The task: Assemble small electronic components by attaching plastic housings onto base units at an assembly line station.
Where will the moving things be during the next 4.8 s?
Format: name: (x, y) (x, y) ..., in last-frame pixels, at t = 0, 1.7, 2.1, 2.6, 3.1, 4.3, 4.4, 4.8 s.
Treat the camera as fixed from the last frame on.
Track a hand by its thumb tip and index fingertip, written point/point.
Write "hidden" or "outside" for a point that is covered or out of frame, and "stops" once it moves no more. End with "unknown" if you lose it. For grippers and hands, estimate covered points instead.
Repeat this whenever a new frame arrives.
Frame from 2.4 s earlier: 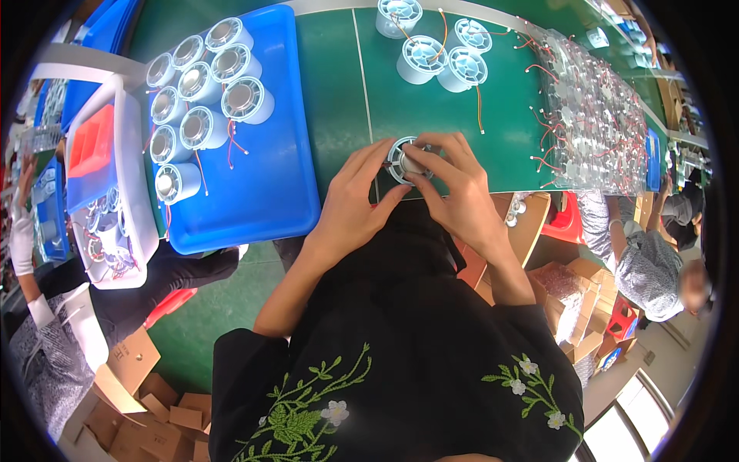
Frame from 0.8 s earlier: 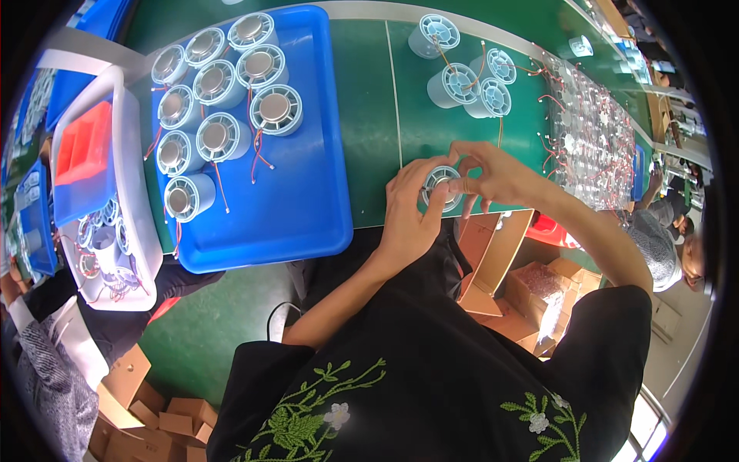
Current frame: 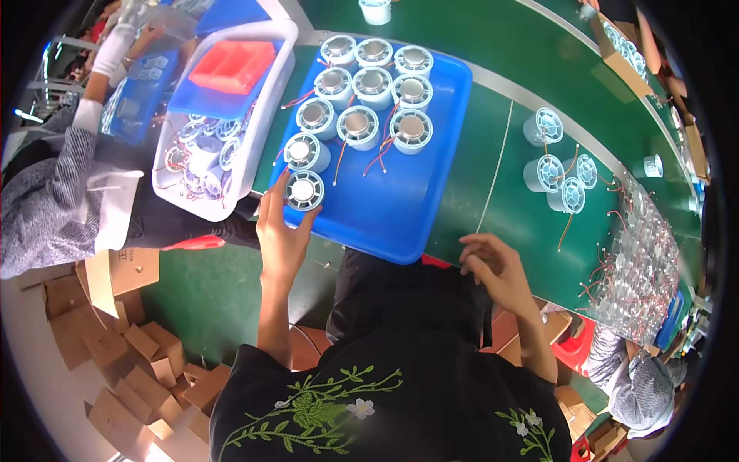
light blue round housing with wire: hidden (468, 109) (481, 160) (477, 203) (480, 220) (496, 264) stops
light blue round housing with wire: hidden (508, 108) (509, 160) (523, 162) stops
left hand: (321, 215)/(289, 179) (475, 115)/(505, 94) (486, 170)/(512, 149) (465, 215)/(487, 177) (465, 240)/(490, 214) (494, 279)/(502, 265) (496, 293)/(504, 281) (497, 273)/(500, 279)
right hand: (468, 262)/(461, 242) (475, 257)/(479, 248) (632, 277)/(636, 279) (653, 264)/(661, 270) (670, 291)/(671, 282) (504, 290)/(523, 251) (503, 298)/(522, 259) (533, 333)/(554, 290)

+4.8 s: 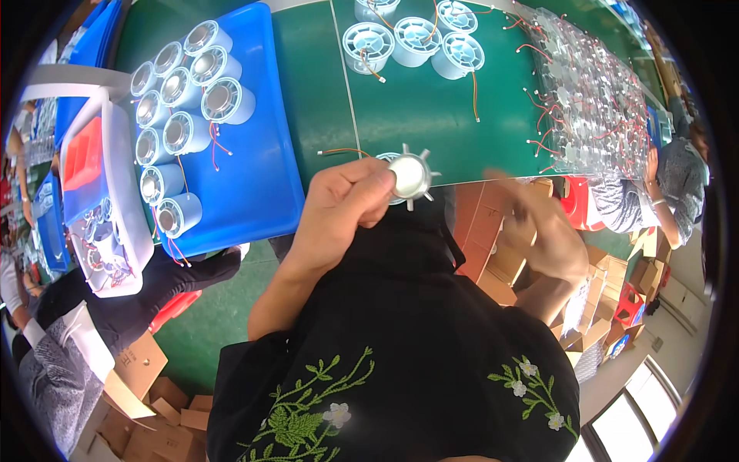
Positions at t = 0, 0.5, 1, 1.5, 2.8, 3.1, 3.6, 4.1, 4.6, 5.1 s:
light blue round housing with wire: (389, 173) (389, 173) (389, 173) (385, 162) (389, 161) (391, 159) (391, 162) (396, 162) (395, 164) (230, 187)
round metal disc with white spokes: (408, 176) (425, 193) (401, 181) (406, 150) (403, 163) (408, 162) (405, 164) (402, 164) (402, 166) (239, 186)
left hand: (392, 186)/(404, 189) (392, 204)/(396, 198) (365, 153)/(366, 147) (361, 155)/(358, 151) (361, 172)/(358, 168) (360, 171)/(361, 165) (363, 173)/(361, 170) (399, 171)/(383, 137) (417, 183)/(393, 136) (273, 194)/(229, 170)
right hand: (501, 224)/(497, 163) (423, 210)/(415, 172) (396, 194)/(403, 162) (406, 164)/(400, 132) (405, 178)/(390, 147) (411, 178)/(397, 147) (406, 179)/(392, 150) (411, 154)/(407, 126) (407, 161)/(403, 147) (385, 184)/(373, 170)

